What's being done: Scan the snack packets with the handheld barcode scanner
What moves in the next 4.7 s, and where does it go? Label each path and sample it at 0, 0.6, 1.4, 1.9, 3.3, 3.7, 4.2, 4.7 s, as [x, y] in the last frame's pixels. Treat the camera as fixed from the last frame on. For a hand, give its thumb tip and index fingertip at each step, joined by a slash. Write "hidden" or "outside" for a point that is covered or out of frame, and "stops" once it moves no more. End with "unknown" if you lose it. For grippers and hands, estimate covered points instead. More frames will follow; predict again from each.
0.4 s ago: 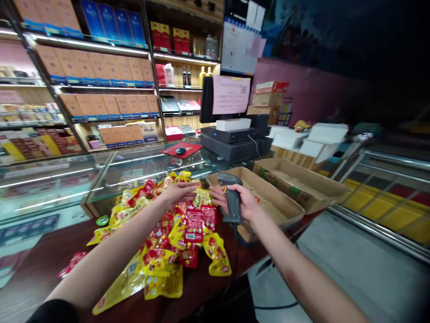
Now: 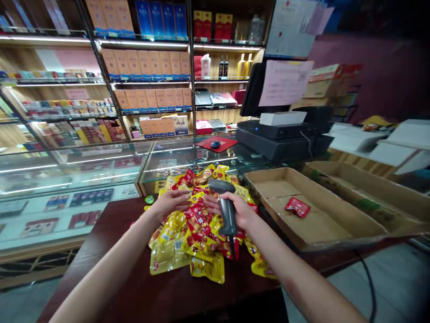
dark gray handheld barcode scanner: [226, 207] [217, 221] [219, 210] [222, 214] [227, 205] [236, 202] [331, 211] [367, 227]
red snack packet: [197, 215] [195, 218] [187, 194] [197, 188] [197, 199] [204, 193] [272, 191] [310, 226]
left hand: [190, 197]/[190, 193] [192, 220]/[190, 214] [190, 193]/[189, 191] [201, 188]/[197, 186] [197, 194]/[196, 193] [205, 192]/[202, 190] [282, 189]/[276, 188] [299, 195]/[289, 192]
right hand: [220, 199]/[217, 195] [207, 211]/[205, 206] [211, 202]/[211, 196] [210, 209]/[212, 212] [220, 195]/[217, 192] [231, 192]/[229, 190] [322, 199]/[319, 195] [358, 213]/[349, 206]

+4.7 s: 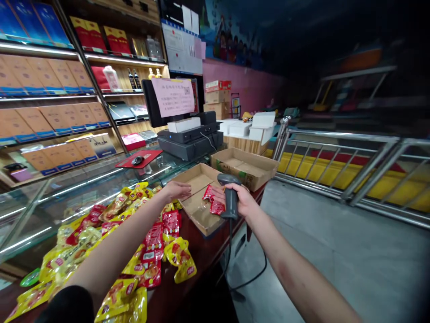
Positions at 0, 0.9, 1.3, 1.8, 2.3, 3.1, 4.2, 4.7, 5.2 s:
dark gray handheld barcode scanner: [230, 196] [132, 239] [132, 243] [134, 244] [128, 242] [117, 237] hidden hidden hidden
small yellow snack packet: hidden hidden [96, 292] [110, 270] [99, 249] [105, 224] [112, 224] [115, 223] [116, 223]
left hand: [195, 189]/[192, 188] [94, 253]/[99, 251] [98, 292]/[106, 275] [104, 279]/[109, 268] [80, 251]/[88, 252] [98, 226]/[95, 223] [102, 229]/[98, 226] stops
right hand: [225, 188]/[221, 185] [121, 232]/[121, 228] [120, 238]/[122, 231] [121, 238]/[124, 233] unknown

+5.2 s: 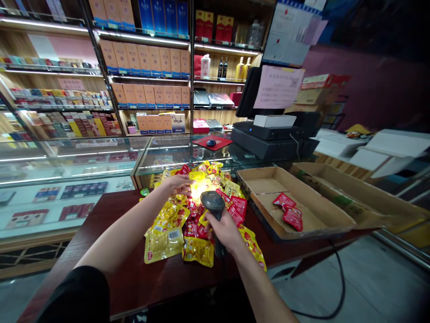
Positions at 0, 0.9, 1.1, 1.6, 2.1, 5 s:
dark gray handheld barcode scanner: hidden [292, 193] [319, 198] [243, 195] [206, 210] [207, 211]
small yellow snack packet: [198, 185] [255, 184] [272, 203] stops
large gold snack packet: [164, 243] [164, 243] [164, 243] [164, 243] [164, 243] [190, 183]
left hand: [198, 182]/[191, 180] [257, 182]/[255, 178] [274, 183]/[270, 179] [217, 182]/[216, 179] [171, 208]/[169, 207] [188, 183]/[185, 182]

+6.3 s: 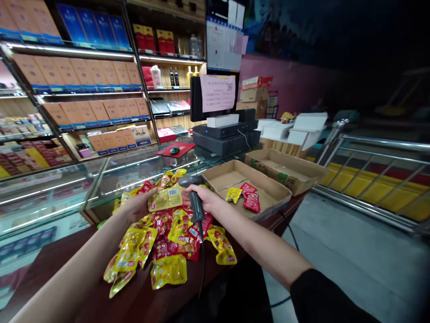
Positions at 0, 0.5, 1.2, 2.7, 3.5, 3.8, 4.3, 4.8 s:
dark gray handheld barcode scanner: [195, 199] [268, 188] [192, 204] [177, 204] [173, 233] [172, 238] [171, 239] [179, 211]
large gold snack packet: [165, 198] [234, 192] [245, 209] stops
yellow snack packet: hidden hidden hidden [157, 210] [159, 195] [158, 197] [157, 202] [168, 199]
left hand: [161, 189]/[164, 193] [225, 169]/[229, 180] [149, 191]/[154, 198] [156, 207]/[155, 206] [159, 193]/[155, 193] stops
right hand: [187, 190]/[186, 191] [259, 180]/[255, 179] [185, 197]/[181, 196] [167, 199]/[166, 195] [160, 235]/[167, 227] [159, 238]/[165, 231] [157, 240]/[163, 233] [169, 209]/[171, 206]

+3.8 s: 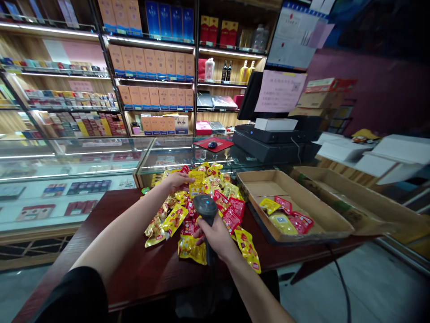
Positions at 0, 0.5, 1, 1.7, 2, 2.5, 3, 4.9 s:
dark gray handheld barcode scanner: [207, 222] [206, 222] [216, 201] [249, 197] [308, 196] [274, 195] [203, 206] [209, 213]
yellow snack packet: [197, 182] [196, 186] [205, 187] [219, 187] [265, 187] [278, 199] [293, 211] [293, 211]
yellow snack packet: [175, 219] [175, 219] [175, 219] [175, 219] [175, 219] [175, 219] [175, 219] [202, 179]
right hand: [197, 217]/[201, 213] [196, 218]/[199, 214] [208, 196]/[209, 194] [242, 185]/[240, 183] [300, 185]/[297, 182] [268, 185]/[265, 182] [198, 198]/[196, 196] [201, 211]/[203, 208]

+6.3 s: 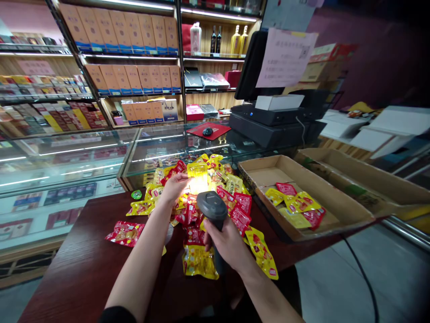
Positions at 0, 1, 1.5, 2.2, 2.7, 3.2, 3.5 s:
dark gray handheld barcode scanner: [215, 224] [286, 204] [355, 188] [243, 203] [225, 206] [218, 211] [218, 205]
yellow snack packet: [198, 179] [241, 188] [291, 191] stops
left hand: [195, 180]/[191, 179] [242, 185]/[237, 185] [292, 166]/[285, 164] [212, 187]/[210, 183] [191, 191]/[190, 188] [193, 201]/[189, 200] [189, 189]/[186, 188]
right hand: [204, 219]/[205, 223] [281, 192]/[274, 186] [353, 177]/[346, 170] [239, 192]/[233, 186] [220, 196]/[217, 188] [210, 201]/[210, 194] [211, 197]/[208, 186]

